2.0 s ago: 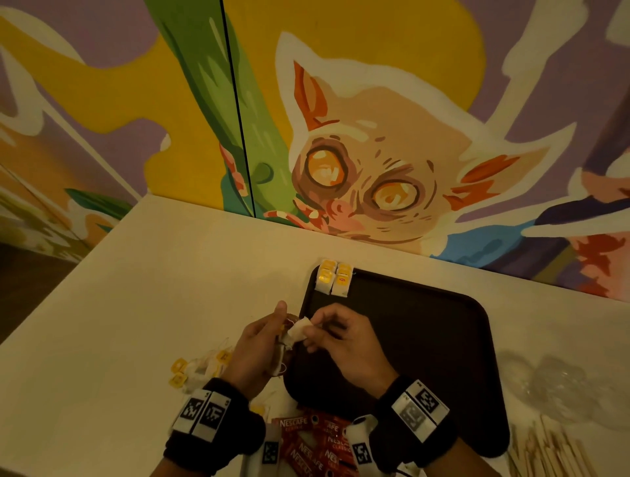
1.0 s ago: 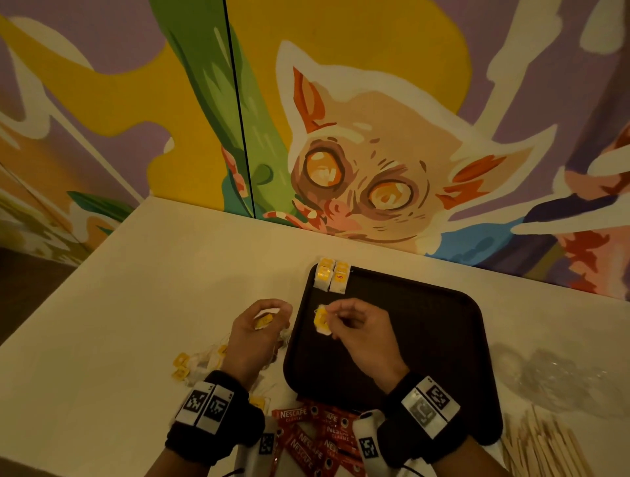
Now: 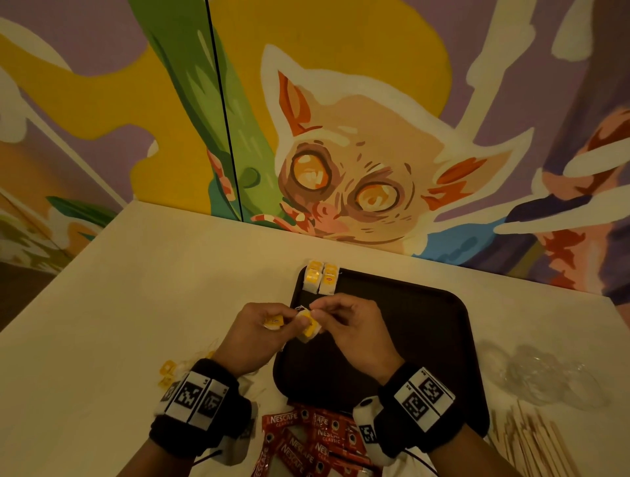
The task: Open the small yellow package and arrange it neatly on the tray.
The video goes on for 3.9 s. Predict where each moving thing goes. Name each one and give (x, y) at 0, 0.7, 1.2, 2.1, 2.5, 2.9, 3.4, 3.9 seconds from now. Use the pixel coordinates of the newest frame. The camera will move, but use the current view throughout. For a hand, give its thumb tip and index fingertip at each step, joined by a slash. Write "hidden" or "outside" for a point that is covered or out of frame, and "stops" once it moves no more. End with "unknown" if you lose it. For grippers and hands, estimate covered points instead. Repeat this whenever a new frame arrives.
white tea bag with yellow tag: (308, 326) (315, 329) (297, 302) (308, 284) stops
handful of tea bags: (274, 322) (279, 321) (262, 307) (224, 317) (229, 314) (242, 319) (272, 318) (278, 332)
left hand: (306, 318)/(309, 319) (313, 320)/(317, 316) (292, 295)/(291, 289) (246, 300)/(249, 304) (249, 299)/(254, 302) (234, 283)/(257, 295) (259, 279)/(292, 291) (270, 291)/(295, 304)
right hand: (314, 311)/(310, 305) (313, 301)/(310, 290) (301, 310)/(292, 304) (313, 284)/(316, 285) (312, 286)/(321, 284) (310, 289)/(319, 282) (278, 306)/(276, 308) (295, 314)/(288, 322)

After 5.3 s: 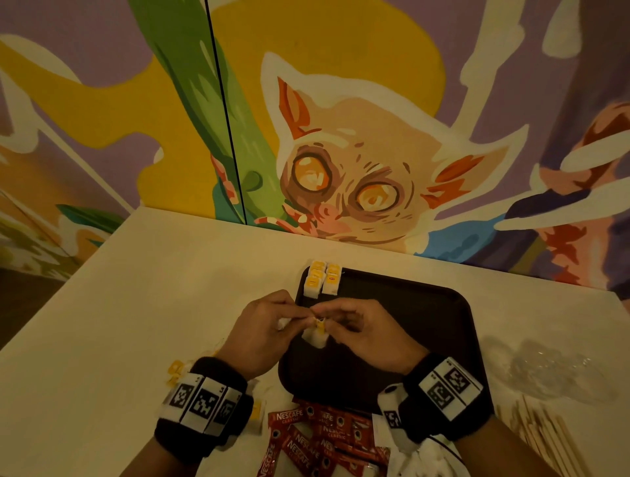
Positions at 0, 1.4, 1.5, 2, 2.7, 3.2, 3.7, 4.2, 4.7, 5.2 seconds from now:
white tea bag with yellow tag: (317, 332) (322, 313) (319, 309) (315, 299) (328, 289) stops
white tea bag with yellow tag: hidden hidden hidden hidden hidden hidden (282, 319) (294, 329) (316, 331) (314, 329)
handful of tea bags: (283, 323) (284, 312) (283, 309) (279, 305) (264, 311) (276, 319) (277, 329) (280, 336) (281, 324) (272, 321)
left hand: (312, 319)/(318, 314) (314, 302)/(317, 298) (312, 300)/(312, 296) (304, 296)/(303, 292) (284, 301)/(286, 302) (268, 290)/(285, 301) (274, 291)/(294, 303) (280, 299)/(297, 313) (306, 318)/(316, 299) (302, 317)/(307, 312)
right hand: (324, 322)/(310, 309) (326, 312)/(314, 308) (323, 313)/(311, 308) (320, 301)/(315, 310) (331, 291)/(333, 296) (328, 285)/(337, 283) (281, 329)/(284, 309) (303, 320)/(297, 318) (318, 316)/(303, 320) (325, 307)/(306, 312)

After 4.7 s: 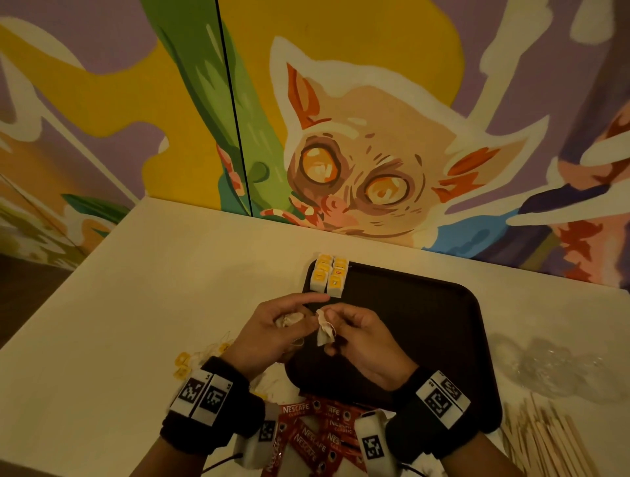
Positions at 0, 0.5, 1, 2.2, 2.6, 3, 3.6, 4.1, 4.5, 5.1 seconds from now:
white tea bag with yellow tag: (325, 328) (323, 325) (320, 322) (318, 290) stops
white tea bag with yellow tag: hidden hidden hidden hidden hidden hidden hidden (305, 324) (319, 321) (318, 321)
handful of tea bags: (289, 320) (281, 317) (281, 313) (261, 313) (253, 311) (254, 307) (281, 315) (295, 333) (285, 318) (288, 321)
left hand: (315, 315)/(326, 295) (311, 313)/(316, 308) (311, 309)/(316, 307) (283, 302)/(289, 303) (275, 300)/(279, 302) (272, 288)/(283, 296) (267, 274)/(294, 283) (300, 293)/(318, 312) (302, 311)/(310, 312) (318, 321)/(322, 316)
right hand: (327, 312)/(312, 316) (335, 304)/(315, 308) (332, 326)/(324, 323) (317, 288)/(318, 291) (315, 290)/(318, 291) (317, 291)/(323, 282) (302, 287)/(300, 287) (305, 326)/(304, 311) (328, 314)/(323, 305) (328, 322)/(320, 309)

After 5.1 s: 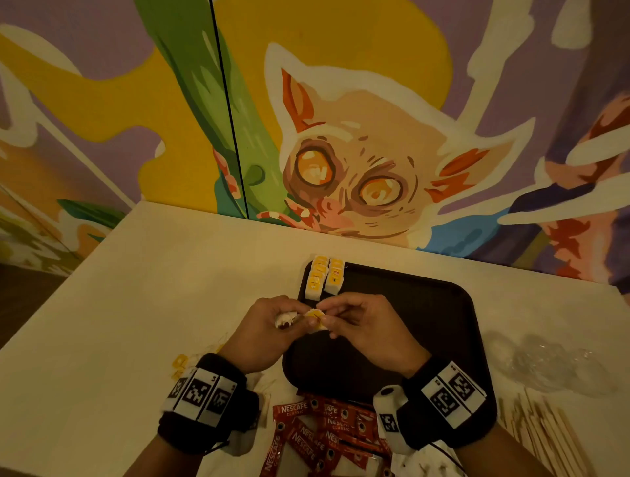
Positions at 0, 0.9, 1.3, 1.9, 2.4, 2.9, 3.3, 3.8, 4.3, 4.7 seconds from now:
white tea bag with yellow tag: (315, 319) (317, 325) (332, 322) (320, 297) (324, 297) (330, 289) (331, 289) (330, 288) (330, 285) (330, 281)
handful of tea bags: (285, 320) (288, 321) (291, 319) (281, 300) (272, 309) (262, 314) (261, 308) (263, 308) (281, 309) hidden
left hand: (314, 318)/(319, 314) (317, 319)/(321, 316) (325, 315)/(332, 308) (311, 288)/(312, 277) (293, 296)/(296, 295) (280, 301)/(283, 302) (279, 298)/(282, 299) (281, 296)/(284, 296) (303, 311)/(297, 292) (320, 324)/(318, 302)
right hand: (325, 319)/(316, 307) (347, 311)/(340, 311) (346, 290)/(344, 282) (327, 299)/(314, 296) (327, 295)/(323, 302) (332, 289)/(331, 296) (332, 289)/(337, 288) (332, 288)/(341, 283) (319, 285)/(316, 277) (301, 313)/(296, 307)

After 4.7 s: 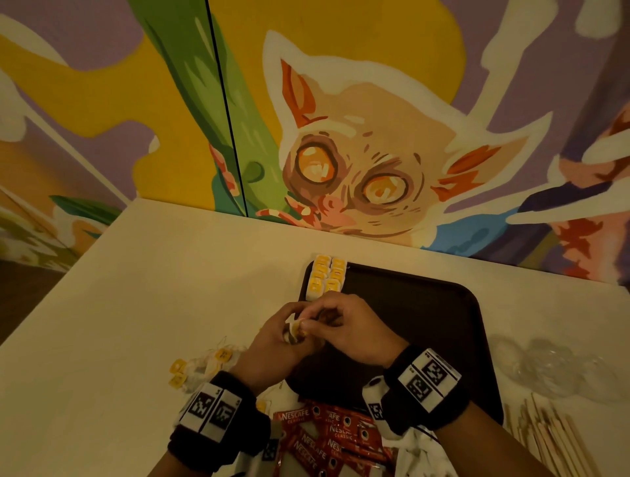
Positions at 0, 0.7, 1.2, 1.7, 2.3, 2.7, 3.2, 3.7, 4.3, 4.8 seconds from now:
white tea bag with yellow tag: (293, 328) (313, 327) (316, 332) (317, 333) (331, 326) (325, 315) (311, 310) (313, 302) (312, 297) hidden
left hand: (322, 334)/(320, 310) (316, 322)/(321, 319) (315, 320)/(320, 319) (318, 321)/(322, 315) (324, 319)/(334, 317) (319, 308)/(321, 300) (304, 304)/(308, 299) (277, 310)/(278, 308) (272, 307)/(275, 306) (240, 280)/(272, 286)
right hand: (303, 323)/(298, 316) (319, 327)/(316, 303) (330, 308)/(325, 307) (324, 313)/(318, 308) (324, 297)/(320, 290) (320, 307)/(313, 298) (313, 312)/(307, 311) (317, 301)/(319, 298) (317, 298)/(320, 296) (294, 292)/(297, 291)

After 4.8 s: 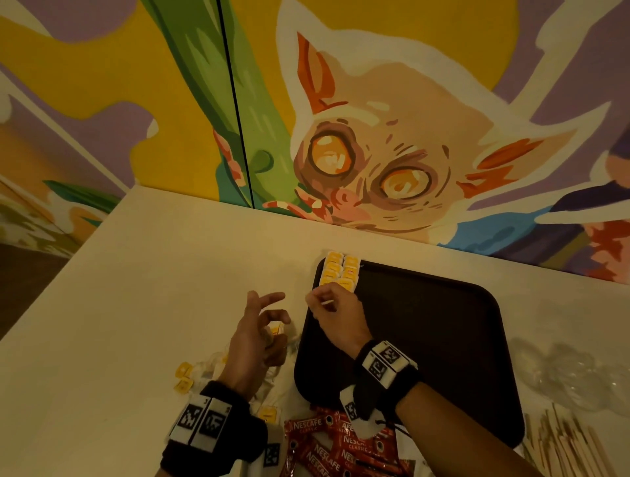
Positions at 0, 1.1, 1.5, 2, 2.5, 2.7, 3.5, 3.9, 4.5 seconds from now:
white tea bag with yellow tag: (275, 329) (335, 350) (341, 358) (326, 358) (328, 363) (330, 358) (330, 355) (342, 369) (351, 347)
left hand: (252, 289)/(285, 293) (324, 334)/(345, 317) (348, 361)/(350, 355) (345, 368)/(333, 357) (338, 360)/(331, 350) (336, 354)/(338, 346) (335, 353)/(339, 353) (340, 365)/(344, 365) (348, 344)/(350, 339)
right hand: (307, 297)/(310, 295) (341, 346)/(325, 349) (337, 358)/(324, 358) (343, 348)/(328, 338) (355, 336)/(334, 329) (344, 337)/(327, 335) (347, 352)/(338, 348) (360, 349)/(356, 344) (355, 333)/(343, 334)

